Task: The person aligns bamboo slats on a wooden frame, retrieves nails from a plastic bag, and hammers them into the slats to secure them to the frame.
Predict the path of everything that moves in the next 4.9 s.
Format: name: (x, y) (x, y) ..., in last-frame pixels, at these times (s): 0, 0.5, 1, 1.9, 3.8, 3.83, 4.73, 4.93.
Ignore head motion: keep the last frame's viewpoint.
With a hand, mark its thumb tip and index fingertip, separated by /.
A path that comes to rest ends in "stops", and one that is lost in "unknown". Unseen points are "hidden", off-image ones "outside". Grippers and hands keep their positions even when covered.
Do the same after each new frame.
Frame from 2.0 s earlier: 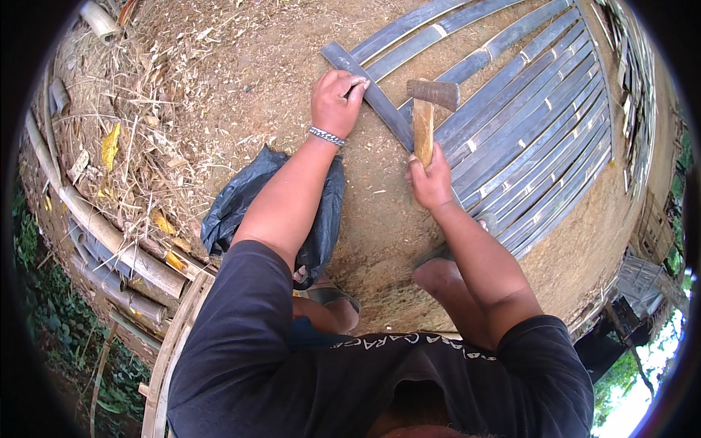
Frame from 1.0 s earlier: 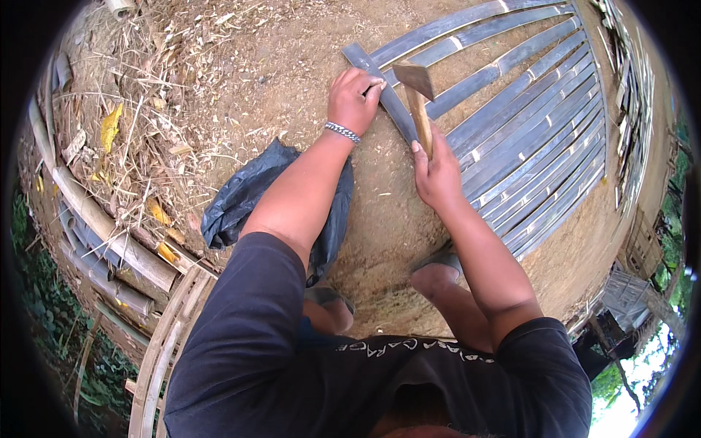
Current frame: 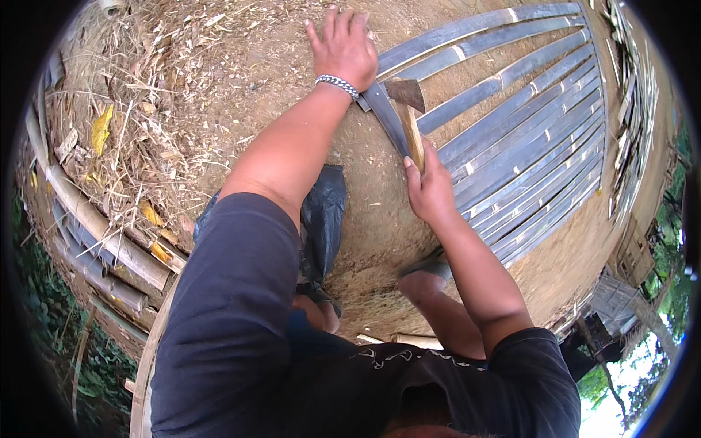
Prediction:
hatchet with wooden handle: (407, 118) (425, 121) (421, 138) (412, 124) (401, 117) (402, 114) (397, 186) (402, 186)
right hand: (410, 163)/(420, 136) (414, 164)/(422, 135) (413, 167)/(422, 135) (420, 164)/(427, 138) (406, 158)/(419, 148) (407, 156)/(420, 146) (395, 212)/(405, 199) (399, 212)/(409, 199)

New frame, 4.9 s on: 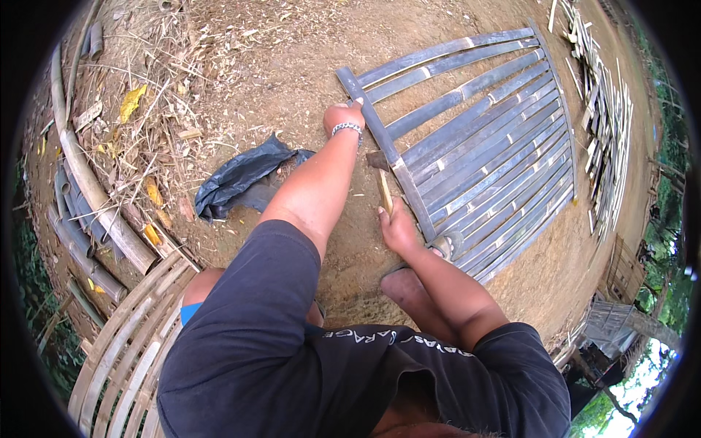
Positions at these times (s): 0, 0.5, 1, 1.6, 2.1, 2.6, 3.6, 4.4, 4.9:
hatchet with wooden handle: (383, 182) (371, 190) (372, 198) stops
left hand: (362, 101)/(351, 113) (326, 97)/(316, 107) (291, 190)/(287, 182) (286, 195)/(283, 188) (287, 189)/(282, 183) (285, 188)/(280, 182) (287, 179)/(287, 168) (282, 169)/(282, 165) (280, 168)/(276, 164)
right hand: (381, 210)/(390, 200) (383, 219)/(391, 200) (396, 154)/(417, 143) (383, 117)/(405, 121) (383, 108)/(418, 114) (381, 111)/(418, 117) (310, 223)/(308, 206) (330, 217)/(332, 202) (377, 183)/(387, 163)

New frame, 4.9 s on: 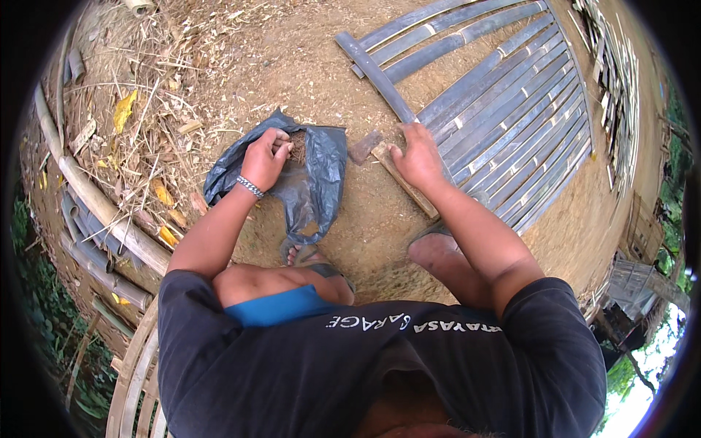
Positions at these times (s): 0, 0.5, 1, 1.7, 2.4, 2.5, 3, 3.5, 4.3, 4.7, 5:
hatchet with wooden handle: (386, 161) (386, 162) (443, 144) (564, 140) (464, 116) (459, 119) (452, 102) (434, 100) (430, 97) (437, 102) (426, 98)
small metal nail: hidden (294, 134) (299, 91) (308, 88) (376, 97) (377, 96) (367, 98) (369, 97) (370, 95) (379, 88) (382, 88)
left hand: (289, 146)/(285, 142) (293, 136)/(290, 129) (299, 94)/(296, 91) (309, 91)/(307, 88) (373, 101)/(374, 96) (375, 99)/(375, 94) (368, 98)/(366, 97) (369, 97)/(368, 97) (371, 94)/(368, 94) (377, 89)/(375, 85) (379, 90)/(378, 86)
right hand: (393, 147)/(401, 126) (398, 187)/(399, 157) (465, 183)/(466, 143) (555, 169)/(567, 149) (466, 148)/(462, 125) (463, 151)/(457, 127) (450, 112)/(443, 111) (433, 104)/(424, 111) (426, 111)/(427, 114) (435, 120)/(435, 118) (435, 131)/(436, 113)

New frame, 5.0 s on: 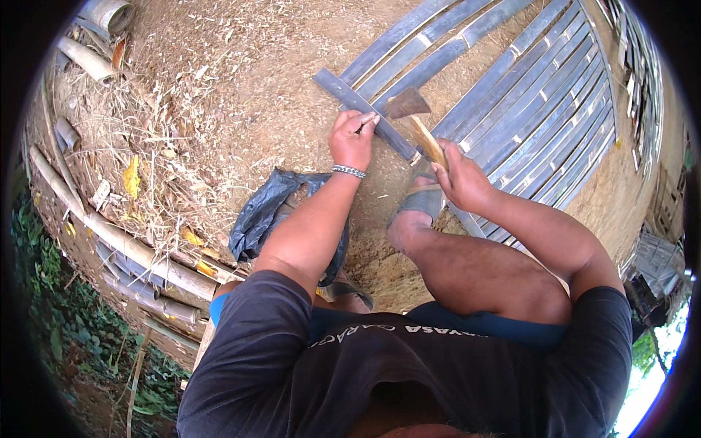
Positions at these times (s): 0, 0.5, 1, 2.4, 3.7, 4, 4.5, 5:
hatchet with wooden handle: (424, 131) (405, 128) (405, 136) (435, 183) (445, 175) (441, 170) (439, 131) (423, 156)
left hand: (374, 120)/(372, 115) (372, 122)/(371, 118) (367, 125)/(371, 116) (348, 66)/(337, 44) (345, 68)/(335, 46) (345, 67)/(334, 45) (347, 68)/(335, 47) (353, 62)/(337, 38)
right hand: (436, 166)/(437, 143) (442, 155)/(431, 134) (443, 150)/(427, 130) (447, 155)/(422, 133) (447, 146)/(430, 132) (447, 144)/(433, 132) (454, 150)/(450, 135) (413, 174)/(420, 167)

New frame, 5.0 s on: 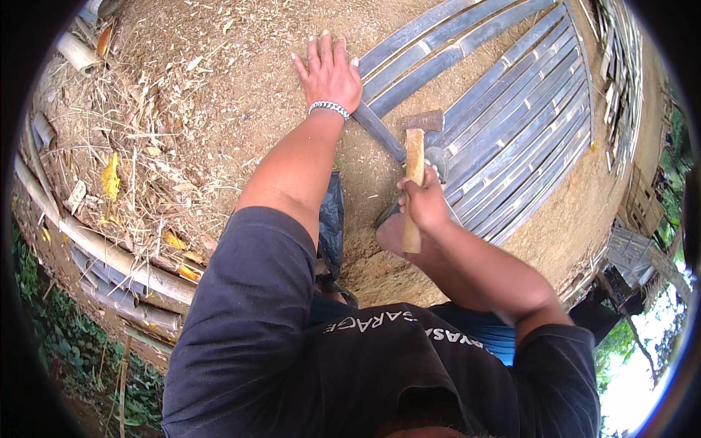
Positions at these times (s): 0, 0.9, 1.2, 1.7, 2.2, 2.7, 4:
hatchet with wooden handle: (415, 159) (383, 162) (388, 160) (385, 166) (376, 163) (369, 158) (389, 165)
right hand: (405, 176)/(411, 169) (360, 175)/(373, 169) (367, 178)/(383, 168) (378, 183)/(375, 175) (370, 169)/(361, 173) (364, 167)/(358, 172) (361, 178)/(372, 173)

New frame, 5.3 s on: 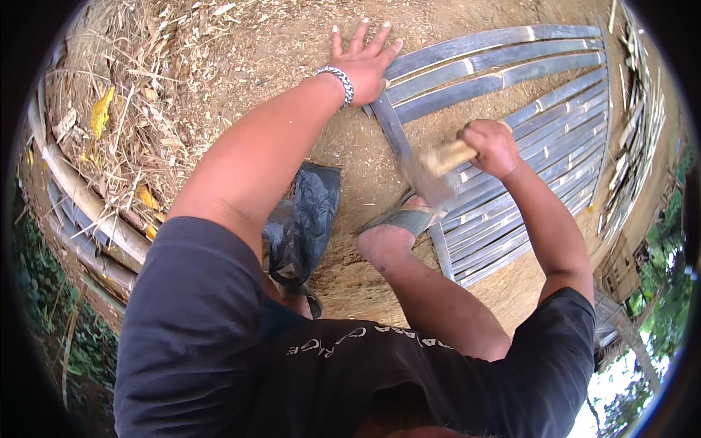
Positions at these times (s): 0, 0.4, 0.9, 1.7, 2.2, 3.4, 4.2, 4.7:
hatchet with wooden handle: (444, 162) (431, 134) (427, 130) (477, 120) (382, 157) (417, 179) (396, 152) (396, 154)
right hand: (466, 147)/(462, 139) (467, 128)/(464, 123) (464, 121)/(462, 117) (448, 150)/(449, 147) (359, 167)/(358, 174) (365, 175)/(376, 176) (370, 181)/(381, 180) (377, 179)/(389, 177)

